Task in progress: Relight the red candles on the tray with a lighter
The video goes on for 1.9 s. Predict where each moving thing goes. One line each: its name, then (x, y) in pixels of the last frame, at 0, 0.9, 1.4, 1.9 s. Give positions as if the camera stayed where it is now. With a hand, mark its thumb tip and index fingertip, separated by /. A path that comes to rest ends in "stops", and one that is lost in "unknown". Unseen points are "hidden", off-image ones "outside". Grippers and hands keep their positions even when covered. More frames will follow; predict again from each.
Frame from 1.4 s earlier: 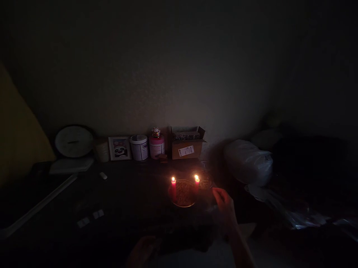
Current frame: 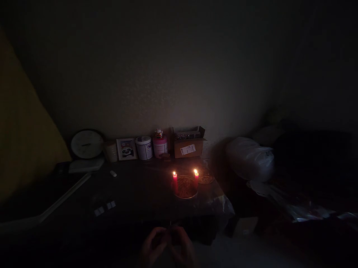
left hand: (168, 238)/(168, 233) (161, 235)/(164, 230) (161, 232)/(162, 232) (160, 233)/(163, 232)
right hand: (168, 244)/(167, 235) (168, 239)/(167, 235) stops

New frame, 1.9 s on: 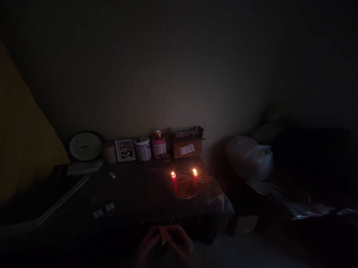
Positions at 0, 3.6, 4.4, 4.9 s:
small matchbox: (164, 234) (172, 229) (172, 225) (174, 234)
right hand: (166, 240)/(165, 232) (175, 237)/(174, 225) (174, 234)/(177, 219) (181, 227)/(178, 223)

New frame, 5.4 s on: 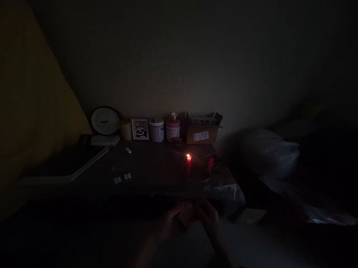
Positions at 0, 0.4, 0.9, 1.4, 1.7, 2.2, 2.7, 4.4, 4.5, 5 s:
small matchbox: (186, 215) (184, 217) (183, 218) (182, 219) (182, 219) (181, 219) (180, 218) (184, 204) stops
left hand: (186, 202)/(192, 206) (184, 204)/(190, 214) (184, 205)/(190, 211) (183, 206)/(187, 212) (184, 206)/(188, 213) (184, 208)/(190, 205) (182, 206)/(188, 205) unknown
right hand: (195, 205)/(194, 207) (197, 213)/(188, 210) (195, 216)/(189, 217) (193, 215)/(188, 217) (194, 216)/(190, 219) (195, 213)/(186, 211) (194, 214)/(189, 216) (187, 213)/(188, 204) (188, 212)/(188, 203) (205, 203)/(201, 199)

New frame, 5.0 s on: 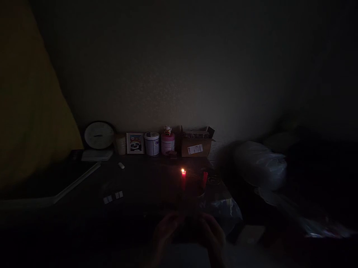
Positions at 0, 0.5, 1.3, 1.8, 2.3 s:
small matchbox: (178, 223) (177, 224) (179, 229) (183, 221) (185, 220)
wooden matchstick: (196, 217) (195, 218) hidden hidden (212, 211)
left hand: (177, 220)/(179, 215) (178, 224)/(181, 216) (182, 222)/(184, 218) (186, 216)/(185, 214) (188, 213)/(188, 212)
right hand: (200, 220)/(197, 217) (200, 222)/(197, 216) (198, 225)/(190, 223) (200, 223)/(194, 217) (214, 211)/(211, 205)

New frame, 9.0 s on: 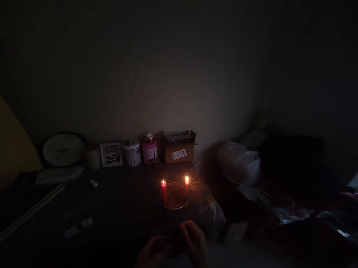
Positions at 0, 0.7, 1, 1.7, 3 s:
left hand: (167, 246)/(168, 243) (162, 237)/(160, 245) stops
right hand: (181, 225)/(179, 234) (162, 250)/(162, 250) (163, 251)/(162, 249) (165, 252)/(164, 250) (165, 249)/(164, 251)

